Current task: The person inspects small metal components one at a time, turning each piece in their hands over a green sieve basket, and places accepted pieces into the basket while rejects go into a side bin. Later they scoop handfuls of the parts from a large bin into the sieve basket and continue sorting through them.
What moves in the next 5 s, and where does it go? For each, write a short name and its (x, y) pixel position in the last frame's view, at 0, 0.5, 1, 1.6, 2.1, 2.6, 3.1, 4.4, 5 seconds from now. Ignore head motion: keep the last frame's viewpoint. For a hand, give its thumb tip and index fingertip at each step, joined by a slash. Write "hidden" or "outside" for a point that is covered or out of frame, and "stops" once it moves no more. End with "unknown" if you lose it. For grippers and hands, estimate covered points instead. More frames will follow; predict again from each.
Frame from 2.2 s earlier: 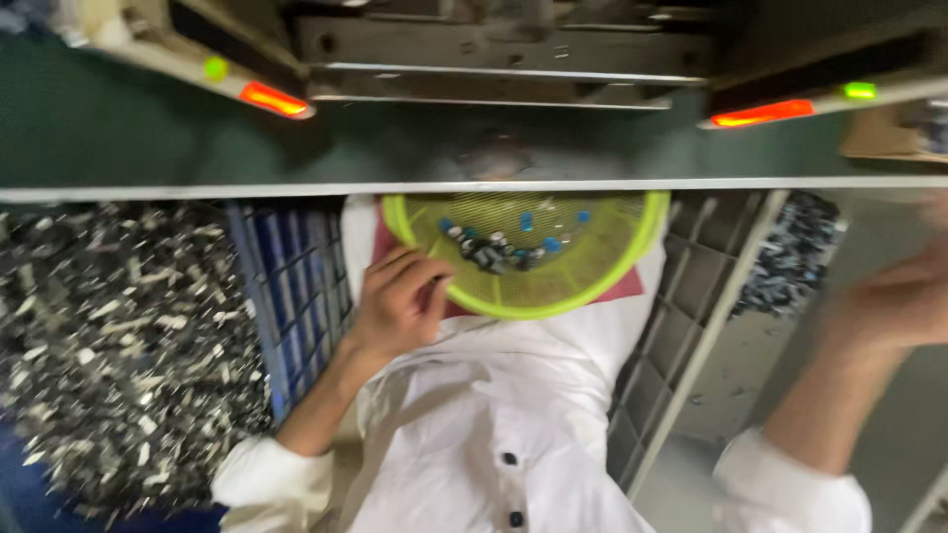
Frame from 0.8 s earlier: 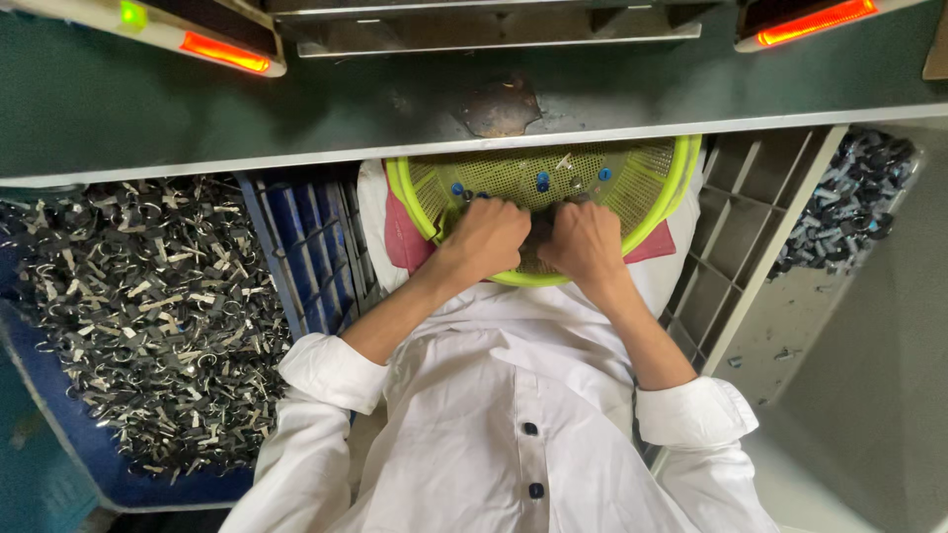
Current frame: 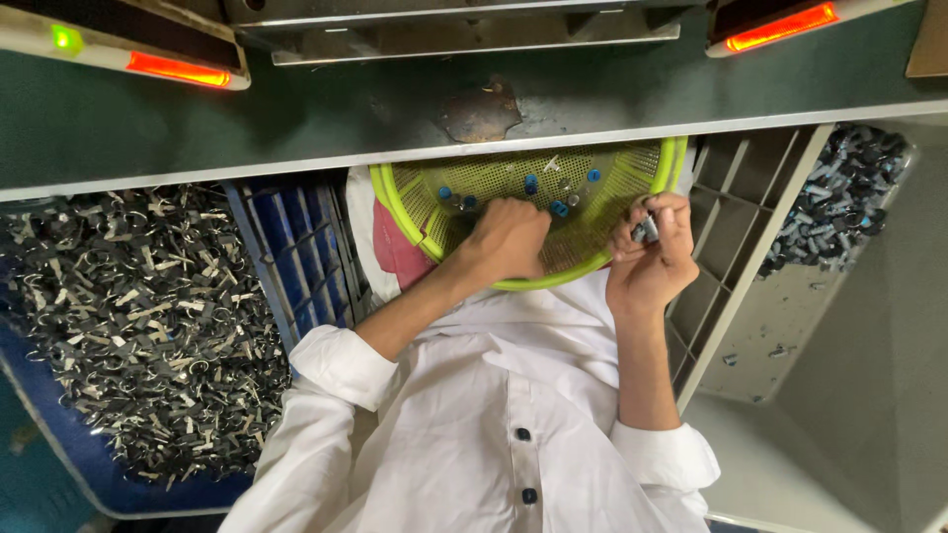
green sieve basket: (527, 200) (527, 200) (527, 200) (527, 200) (527, 200) (523, 190) (603, 283) outside outside
small T-shaped metal piece: (552, 163) (552, 163) (477, 135) (338, 83) (332, 91) stops
small bunch of dark metal parts: (646, 227) (576, 251) (683, 260) outside (837, 228) hidden hidden hidden hidden
bunch of small blue and silver caps: (551, 198) (551, 198) (551, 198) (551, 198) (551, 198) (515, 215) (577, 353) hidden hidden
left hand: (530, 262)/(525, 244) (565, 271)/(577, 237) (553, 172)/(552, 172) (319, 115)/(325, 110) (409, 210)/(407, 193) (443, 248)/(446, 222) (486, 286)/(469, 228) (538, 295)/(539, 288) (492, 243)/(498, 218)
right hand: (672, 212)/(657, 208) (597, 219)/(580, 219) (719, 239)/(698, 241) outside (822, 197)/(833, 204) (622, 196)/(610, 176) (703, 354)/(694, 334) outside outside

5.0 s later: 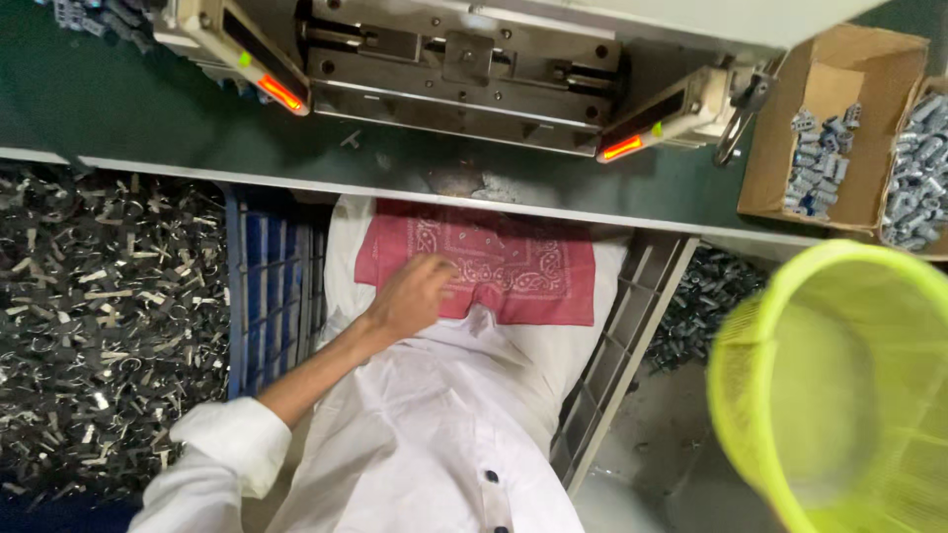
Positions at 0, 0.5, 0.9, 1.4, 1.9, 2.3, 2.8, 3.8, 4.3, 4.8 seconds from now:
green sieve basket: (844, 392) (506, 285) (474, 237) (442, 251) (468, 259) (481, 251) stops
large grey plastic bin: (681, 407) (681, 407) (681, 407) (681, 407) (755, 415) (747, 435) (728, 422) (717, 422) (726, 415) (728, 430)
left hand: (449, 294)/(457, 274) (383, 258)/(379, 232) (367, 243)/(365, 232) (362, 263)/(337, 221) (515, 324)/(531, 304) (655, 379)/(667, 365) (599, 352)/(616, 328) (597, 354)/(609, 336) (595, 355)/(607, 335) (611, 378)/(619, 341)
right hand: (836, 417)/(823, 410) (584, 340)/(578, 311) (544, 265)/(544, 235) (534, 287)/(532, 276) (596, 367)/(642, 343) (558, 402)/(579, 371) (724, 273)/(776, 290) (626, 323)/(640, 332) (642, 252)/(674, 260) (639, 345)/(681, 349)

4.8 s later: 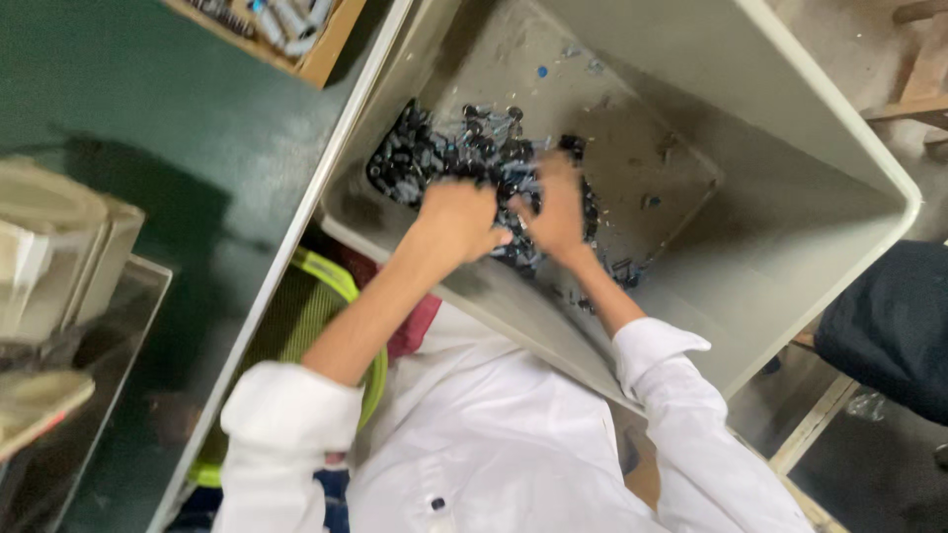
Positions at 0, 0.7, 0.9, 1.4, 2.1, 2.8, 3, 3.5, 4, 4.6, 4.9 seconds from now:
green sieve basket: (289, 333) (289, 333) (289, 333) (289, 333) (289, 333) (289, 333) (289, 333) (289, 333) (308, 362) (292, 362) (297, 359)
large grey plastic bin: (615, 170) (587, 152) (587, 152) (587, 152) (587, 152) (587, 152) (587, 152) (587, 152) (555, 183) (551, 171) (551, 171)
handful of grey lock cylinders with black keys: hidden hidden (495, 169) (469, 119) (490, 126) (619, 146) (478, 224) (305, 361) (317, 357) stops
left hand: (513, 240)/(483, 203) (454, 223)/(452, 110) (445, 193)/(459, 111) (419, 165)/(445, 100) (477, 147)/(491, 113) (613, 161)/(636, 107) (457, 275)/(467, 231) (331, 400)/(265, 382) (347, 430)/(283, 388) (406, 350)/(408, 299) (413, 341)/(409, 303)
right hand: (492, 189)/(524, 134) (516, 243)/(588, 196) (473, 223)/(568, 171) (426, 191)/(478, 110) (442, 179)/(447, 131) (576, 210)/(580, 157) (460, 287)/(485, 203) (362, 376)/(300, 328) (430, 329)/(418, 295) (441, 141)/(461, 98) (481, 184)/(519, 140)

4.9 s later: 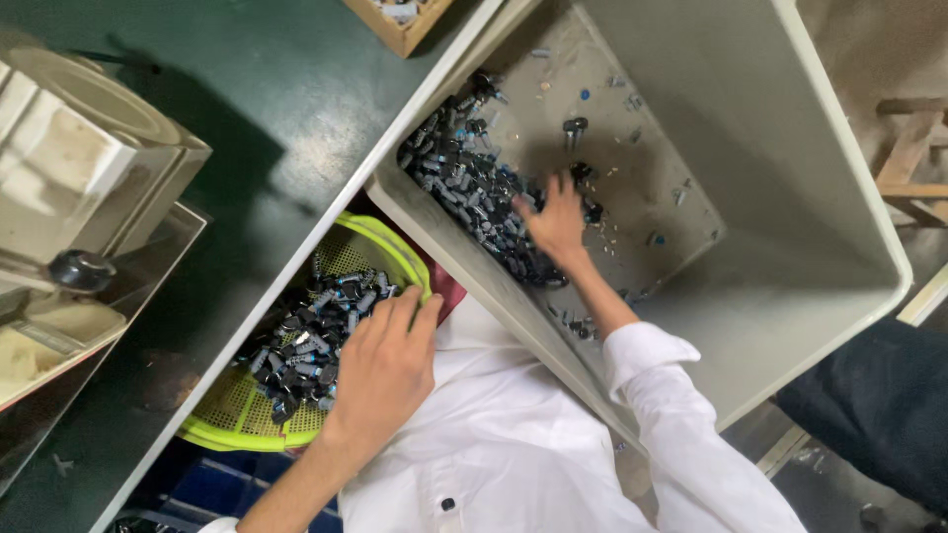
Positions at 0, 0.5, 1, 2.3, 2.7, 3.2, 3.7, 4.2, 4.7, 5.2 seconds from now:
handful of grey lock cylinders with black keys: hidden hidden hidden hidden hidden hidden hidden (529, 212) (519, 171) (511, 150)
left hand: (426, 337)/(430, 298) (474, 308)/(487, 272) (506, 157)/(487, 113) (498, 159)/(477, 122) (499, 143)/(476, 119) (509, 137)/(483, 120) (499, 131)/(484, 102) (485, 183)/(498, 120) (489, 175)/(497, 130) (507, 179)/(525, 128)
right hand: (505, 193)/(549, 157) (517, 206)/(552, 169) (571, 282)/(611, 262) (585, 276)/(605, 266) (596, 265)/(588, 254) outside (539, 262)/(610, 216) (513, 265)/(583, 230) (464, 179)/(540, 175) (440, 134)/(464, 141)

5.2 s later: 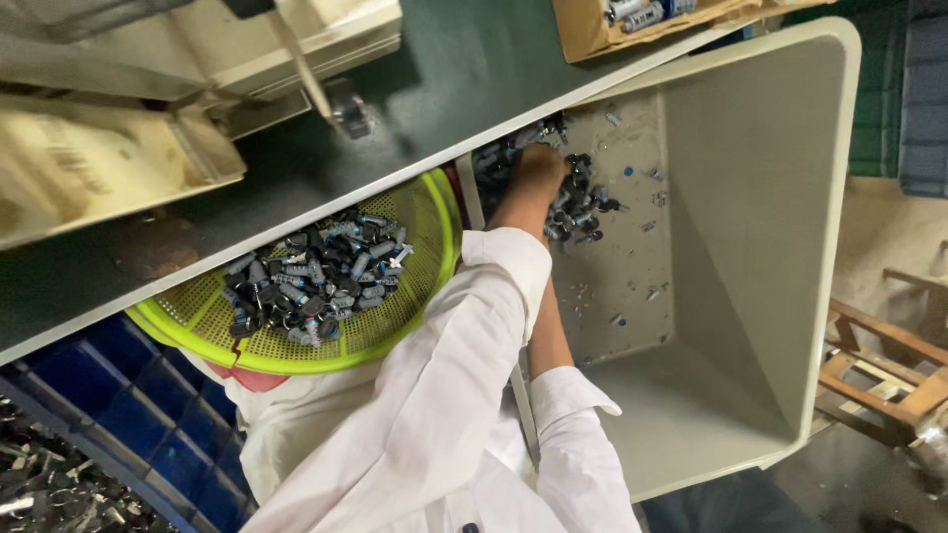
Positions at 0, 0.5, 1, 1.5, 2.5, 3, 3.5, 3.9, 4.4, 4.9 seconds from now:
large grey plastic bin: (659, 259) (659, 259) (659, 259) (659, 259) (659, 259) (659, 259) (659, 259) (665, 295) (657, 282) (661, 280)
handful of grey lock cylinders with black keys: (570, 195) (635, 269) (449, 313) (307, 274) stops
left hand: (540, 215)/(572, 179) (609, 275)/(682, 251) (409, 384)/(438, 335) (334, 327)/(310, 287) (405, 423)/(420, 431) (453, 422)/(469, 424) outside (551, 221)/(566, 210) (536, 225)/(539, 220) (536, 223)/(539, 218)
right hand: (526, 151)/(530, 165) (569, 245)/(591, 223) (407, 370)/(457, 286) (456, 377)/(485, 302) (444, 448)/(499, 351) (455, 350)/(485, 321) (525, 330)/(542, 325) (564, 288)/(590, 282) (539, 231)/(578, 207) (530, 178)/(566, 159)

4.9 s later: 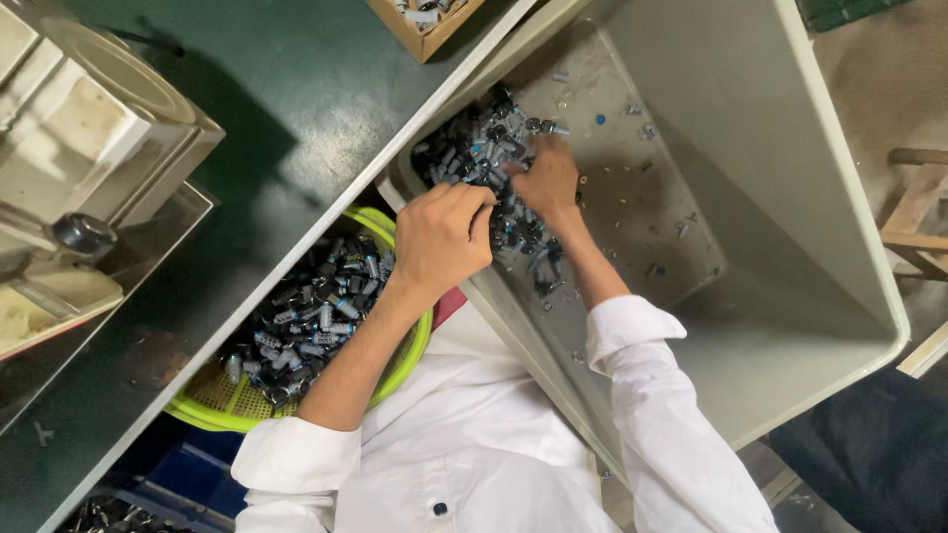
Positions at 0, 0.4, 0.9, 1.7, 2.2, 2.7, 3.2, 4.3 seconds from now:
left hand: (489, 209)/(489, 203) (486, 207)/(488, 202) (491, 213)/(490, 210) (487, 212)/(487, 207) (487, 214)/(488, 207) (489, 214)/(489, 209) (487, 216)/(487, 211) (478, 233)/(480, 230)
right hand: (495, 164)/(524, 131) (485, 120)/(516, 70) (539, 154)/(561, 125) (634, 135)/(642, 115) (694, 173)/(708, 159) (594, 174)/(626, 150) (576, 179)/(596, 156) (424, 151)/(442, 108)

